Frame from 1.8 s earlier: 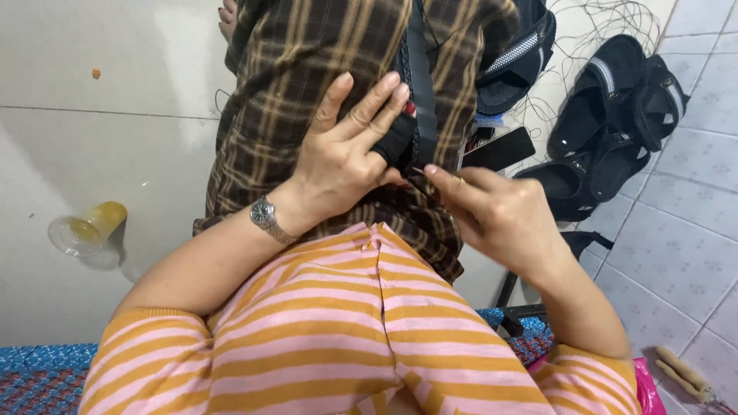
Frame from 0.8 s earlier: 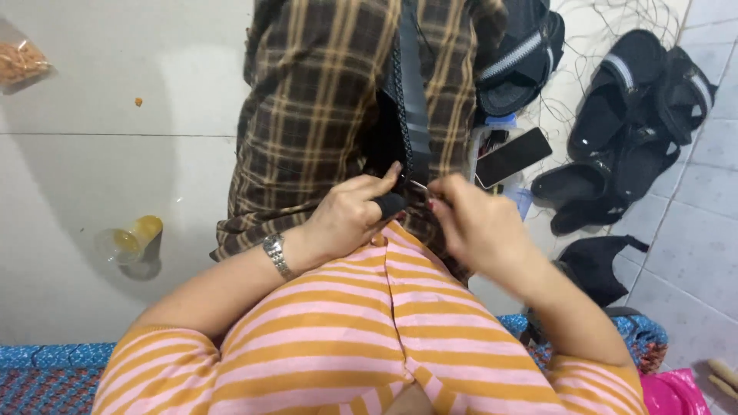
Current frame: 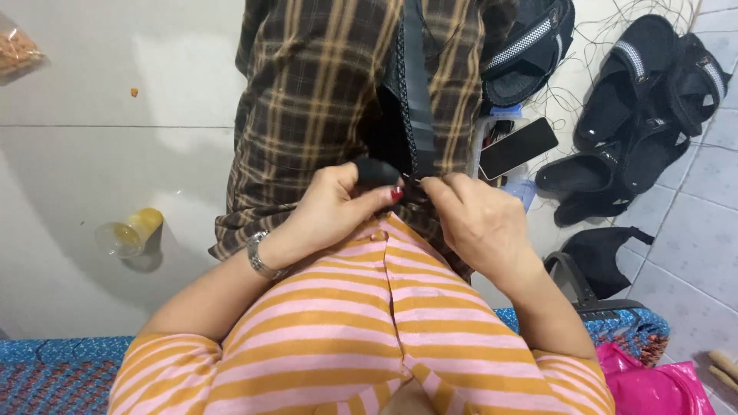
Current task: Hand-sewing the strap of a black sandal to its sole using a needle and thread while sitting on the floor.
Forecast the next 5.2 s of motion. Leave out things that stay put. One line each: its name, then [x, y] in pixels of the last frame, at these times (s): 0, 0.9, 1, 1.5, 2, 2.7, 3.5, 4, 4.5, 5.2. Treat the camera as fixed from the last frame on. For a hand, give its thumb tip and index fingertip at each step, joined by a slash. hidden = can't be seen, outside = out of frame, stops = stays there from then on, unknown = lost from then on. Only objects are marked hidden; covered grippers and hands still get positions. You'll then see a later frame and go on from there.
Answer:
black sandal with ridged sole: [409, 92] [403, 99] [405, 99] [404, 96] [403, 95] [403, 95] [428, 80] [426, 78] [414, 70] [386, 58]
sewing awl: [422, 183] [469, 233] [469, 230] [458, 224] [686, 211] [464, 208] [493, 128] [489, 130] [482, 130] [436, 121]
left hand: [392, 199]/[395, 181] [399, 189]/[398, 161] [402, 191]/[399, 162] [389, 199]/[385, 192] [119, 91]/[73, 82] [382, 153]/[362, 170] [237, 72]/[228, 52] [261, 67]/[255, 51] [264, 67]/[256, 51] [408, 188]/[392, 104]
right hand: [441, 196]/[426, 182] [430, 232]/[435, 227] [434, 231]/[437, 232] [440, 224]/[421, 213] [722, 198]/[726, 206] [427, 190]/[429, 197] [460, 153]/[465, 103] [456, 146]/[464, 98] [446, 146]/[458, 102] [403, 127]/[422, 78]

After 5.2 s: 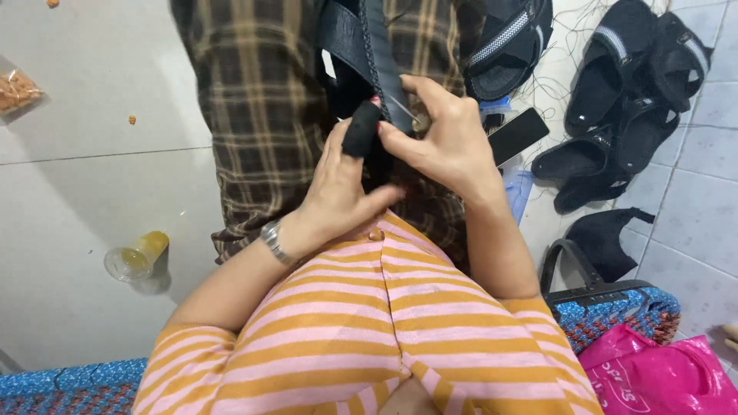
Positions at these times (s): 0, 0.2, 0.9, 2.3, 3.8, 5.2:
black sandal with ridged sole: [367, 63] [385, 85] [378, 93] [388, 91] [392, 103] [397, 103]
sewing awl: [420, 122] [444, 198] [452, 183] [443, 184] [423, 195] [506, 188]
left hand: [397, 190]/[375, 108] [381, 200]/[381, 188] [375, 196]/[342, 108] [396, 183]/[373, 150] [384, 213]/[392, 194] [414, 199]/[414, 177]
right hand: [388, 130]/[403, 82] [407, 205]/[415, 179] [449, 195]/[415, 164] [451, 196]/[416, 171] [446, 212]/[419, 193] [475, 205]/[474, 201]

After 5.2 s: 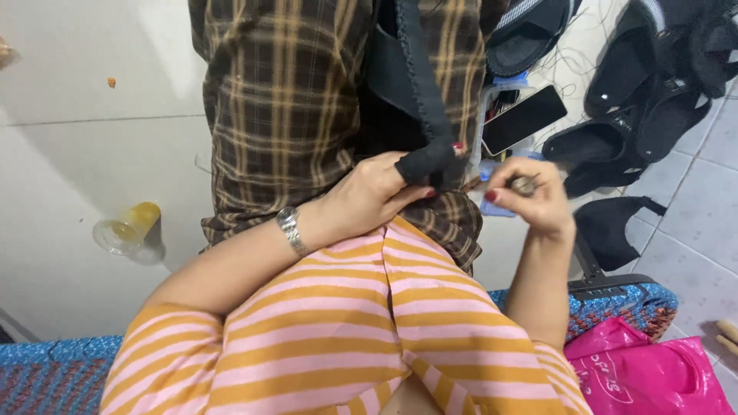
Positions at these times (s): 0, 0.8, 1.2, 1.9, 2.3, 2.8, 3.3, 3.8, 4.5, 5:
black sandal with ridged sole: [411, 86] [398, 90] [408, 69] [405, 71] [405, 71] [405, 71] [413, 68] [413, 65] [413, 67] [398, 84]
sewing awl: [522, 184] [710, 174] [439, 133] [452, 188] [446, 175] [458, 187] [457, 181] [466, 189] [442, 168] [419, 177]
left hand: [423, 195]/[424, 171] [219, 125]/[208, 89] [389, 190]/[383, 169] [365, 190]/[355, 200] [371, 116]/[373, 133] [118, 87]/[100, 70] [385, 173]/[390, 113] [402, 160]/[398, 111] [390, 163]/[381, 125] [376, 215]/[382, 183]
right hand: [487, 200]/[486, 196] [625, 127]/[634, 102] [416, 97]/[444, 39] [406, 184]/[415, 178] [405, 160]/[410, 170] [455, 211]/[428, 175] [454, 198]/[419, 164] [462, 206]/[430, 153] [450, 188]/[420, 159] [436, 182]/[422, 159]

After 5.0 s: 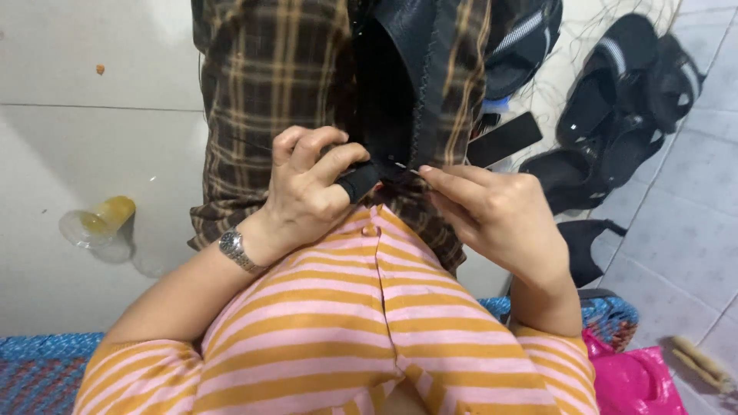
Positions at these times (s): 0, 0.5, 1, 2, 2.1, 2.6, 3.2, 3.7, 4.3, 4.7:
black sandal with ridged sole: [417, 81] [416, 80] [417, 89] [422, 77] [421, 74] [425, 71] [394, 75] [385, 90] [381, 85] [388, 87]
sewing awl: [424, 175] [422, 174] [485, 225] [485, 210] [478, 214] [492, 212] [475, 209] [392, 191] [385, 191] [377, 186]
left hand: [383, 208]/[390, 177] [383, 179]/[383, 163] [393, 192]/[401, 157] [408, 176]/[402, 147] [408, 175]/[401, 147] [417, 174]/[394, 169] [399, 189]/[362, 177] [375, 202]/[342, 192] [375, 198]/[345, 188] [378, 197]/[348, 186]
right hand: [440, 181]/[429, 157] [433, 184]/[426, 174] [465, 226]/[454, 206] [442, 219]/[444, 219] [440, 216]/[438, 217] [472, 213]/[467, 213] [474, 214]/[465, 178] [409, 197]/[382, 175] [404, 195]/[372, 174] [396, 190]/[367, 174]

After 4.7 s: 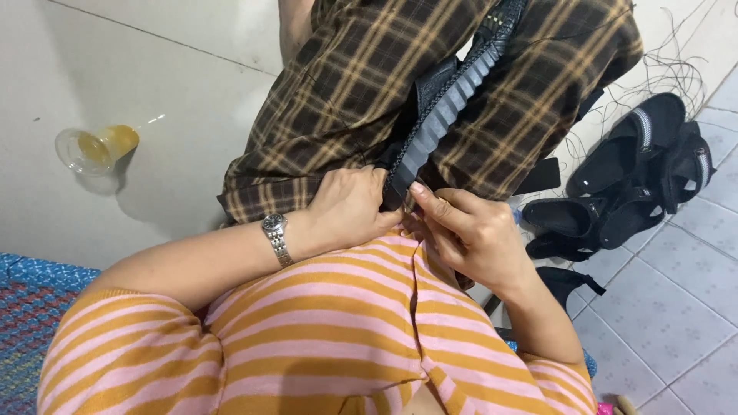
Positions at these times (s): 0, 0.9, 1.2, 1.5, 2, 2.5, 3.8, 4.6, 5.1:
black sandal with ridged sole: [444, 106] [449, 100] [442, 98] [442, 101] [436, 94] [455, 101] [450, 90] [446, 100] [452, 102]
sewing awl: [415, 205] [411, 200] [408, 197] [408, 203] [396, 192] [418, 198] [435, 240] [460, 209] [440, 227]
left hand: [405, 212]/[375, 193] [396, 214]/[372, 191] [395, 208]/[369, 188] [393, 211]/[367, 190] [392, 205]/[368, 186] [340, 190]/[334, 173] [388, 188]/[376, 177] [393, 192]/[380, 167] [406, 202]/[415, 150]
right hand: [432, 213]/[410, 191] [425, 204]/[413, 191] [417, 199]/[405, 182] [415, 208]/[406, 190] [399, 197]/[395, 177] [424, 208]/[422, 191] [450, 245]/[430, 227] [422, 212]/[423, 211] [426, 228]/[436, 208]

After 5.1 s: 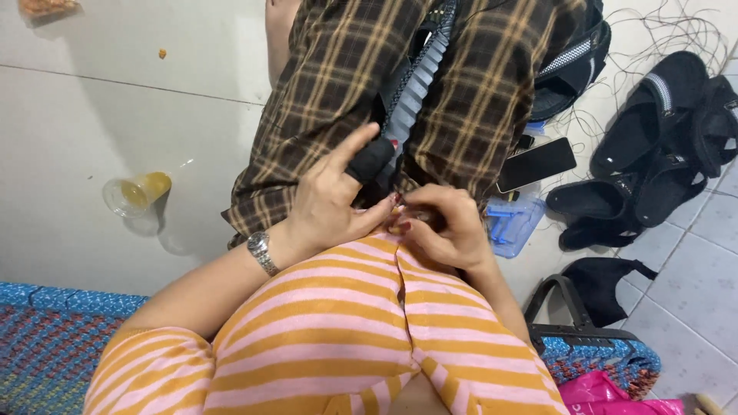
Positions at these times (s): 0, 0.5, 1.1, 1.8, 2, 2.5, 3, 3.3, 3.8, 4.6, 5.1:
black sandal with ridged sole: [409, 92] [409, 102] [406, 101] [405, 101] [404, 98] [407, 97] [405, 83] [401, 92] [401, 93] [386, 98] [386, 101]
sewing awl: [424, 214] [694, 251] [414, 198] [421, 193] [413, 189] [388, 184] [382, 180] [390, 183] [384, 184] [422, 197] [438, 192]
left hand: [386, 194]/[383, 143] [362, 192]/[361, 152] [385, 227]/[361, 133] [389, 203]/[366, 177] [388, 200]/[363, 183] [379, 199]/[358, 185] [372, 208]/[354, 182] [325, 206]/[335, 184] [364, 194]/[343, 183] [354, 182]/[344, 180] [355, 178]/[351, 122]
right hand: [412, 217]/[418, 197] outside/[691, 239] [423, 208]/[400, 183] [419, 206]/[388, 182] [409, 203]/[385, 181] [391, 190]/[380, 173] [386, 190]/[373, 154] [394, 195]/[388, 172] [386, 192]/[380, 175] [430, 207]/[419, 196] [445, 201]/[443, 189]

